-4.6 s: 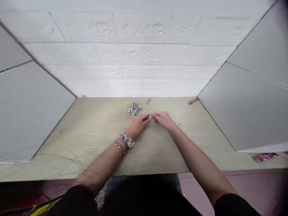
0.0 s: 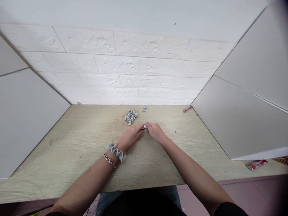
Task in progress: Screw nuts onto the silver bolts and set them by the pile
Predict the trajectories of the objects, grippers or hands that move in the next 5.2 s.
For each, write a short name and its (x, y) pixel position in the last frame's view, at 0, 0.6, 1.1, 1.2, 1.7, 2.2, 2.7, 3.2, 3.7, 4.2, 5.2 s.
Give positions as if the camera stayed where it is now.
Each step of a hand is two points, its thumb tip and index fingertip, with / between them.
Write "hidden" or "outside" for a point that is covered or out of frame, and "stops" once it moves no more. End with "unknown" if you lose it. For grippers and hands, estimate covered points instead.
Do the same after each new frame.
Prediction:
silver bolt: (144, 127) (144, 126) (144, 126) (144, 125) (142, 128) (142, 127) (142, 126) (140, 127) (140, 125) (135, 121) (135, 120)
left hand: (143, 131)/(146, 125) (141, 129)/(145, 125) (141, 129)/(145, 125) (141, 129)/(144, 125) (142, 130)/(145, 128) (139, 129)/(144, 125) (140, 130)/(143, 126) (138, 129)/(143, 124) (139, 128)/(142, 124) (135, 124)/(136, 120) (135, 123)/(135, 120)
right hand: (144, 122)/(146, 132) (143, 129)/(143, 127) (143, 129)/(143, 127) (145, 129)/(144, 124) (142, 126)/(143, 130) (139, 130)/(139, 127) (144, 123)/(145, 131) (137, 131)/(138, 125) (141, 126)/(140, 119) (139, 127)/(138, 131) (140, 128)/(140, 136)

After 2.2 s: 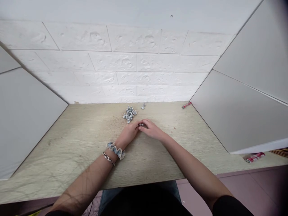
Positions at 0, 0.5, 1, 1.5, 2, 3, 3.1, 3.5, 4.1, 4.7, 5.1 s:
silver bolt: (141, 124) (141, 124) (139, 124) (139, 123) (134, 119) (134, 118) (139, 122) (139, 122) (140, 122) (143, 125) (142, 123)
left hand: (138, 127)/(143, 123) (139, 127)/(142, 124) (137, 126)/(142, 122) (138, 125)/(141, 122) (134, 122)/(135, 118) (134, 121)/(134, 118) (138, 125)/(140, 122) (142, 128)/(144, 127) (139, 124)/(139, 121) (143, 129)/(145, 124) (141, 126)/(142, 121)
right hand: (138, 127)/(138, 125) (143, 121)/(144, 129) (136, 128)/(137, 122) (140, 123)/(139, 117) (138, 124)/(137, 129) (139, 126)/(139, 134) (141, 124)/(140, 129) (140, 123)/(139, 116) (144, 118)/(147, 127) (143, 118)/(149, 127) (146, 119)/(149, 123)

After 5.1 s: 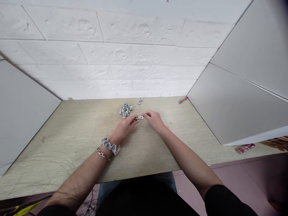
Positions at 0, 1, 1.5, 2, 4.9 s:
silver bolt: (138, 118) (138, 119) (139, 118) hidden (158, 114)
left hand: (138, 121)/(138, 117) (139, 122)/(139, 117) (138, 121)/(139, 115) (138, 122)/(140, 117) (146, 132)/(146, 134)
right hand: (142, 114)/(145, 118) (152, 112)/(152, 114) (140, 113)/(141, 122) (148, 111)/(150, 118) unknown

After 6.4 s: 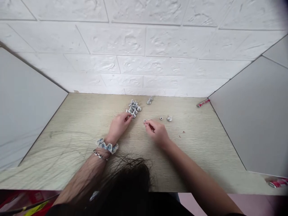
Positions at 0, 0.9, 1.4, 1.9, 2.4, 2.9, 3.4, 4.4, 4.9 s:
silver bolt: (133, 115) (149, 124) (145, 125) (145, 124) (147, 125) (146, 128) (144, 129) (147, 132) (149, 134)
left hand: (132, 117)/(132, 118) (145, 125)/(149, 123) (145, 126)/(147, 123) (146, 122)/(144, 124) (147, 122)/(145, 122) (147, 125)/(144, 125) (146, 125)/(144, 127) (151, 132)/(148, 131) (150, 134)/(149, 134)
right hand: (146, 125)/(143, 126) (151, 119)/(151, 130) (145, 124)/(147, 128) (147, 122)/(145, 122) (148, 119)/(146, 120) (147, 122)/(146, 123) (146, 123)/(145, 124) (150, 126)/(151, 132) (150, 128)/(152, 135)

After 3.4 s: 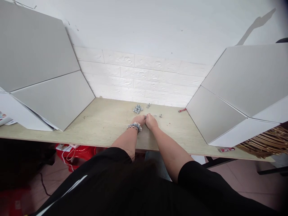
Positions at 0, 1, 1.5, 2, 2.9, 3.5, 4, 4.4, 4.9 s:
silver bolt: (145, 118) (147, 120) (148, 121) (147, 120) (156, 114) stops
silver bolt: hidden hidden hidden hidden (137, 110) (145, 114) (148, 115) stops
left hand: (147, 117)/(144, 120) (149, 122)/(147, 123) (149, 123)/(148, 125) (147, 123)/(149, 123) (138, 112)/(138, 112) (146, 111)/(144, 113) (150, 115)/(150, 114) (149, 115)/(149, 116) (149, 112)/(147, 120)
right hand: (147, 115)/(146, 118) (149, 118)/(149, 122) (149, 118)/(150, 124) (147, 121)/(146, 120) (155, 115)/(155, 112) (144, 116)/(145, 115) (149, 111)/(146, 119) (147, 112)/(146, 121) (147, 113)/(147, 119)

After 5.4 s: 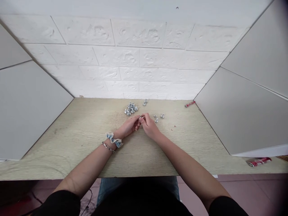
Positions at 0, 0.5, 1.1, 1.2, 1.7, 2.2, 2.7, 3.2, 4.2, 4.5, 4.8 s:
right hand: (140, 118)/(140, 118) (140, 118)/(144, 120) (138, 118)/(138, 119) (137, 120)/(139, 118) (140, 117)/(143, 126) (140, 117)/(142, 125) (142, 122)/(143, 119) (140, 117)/(142, 124) (141, 115)/(142, 123) (139, 120)/(143, 120) (140, 115)/(142, 124)

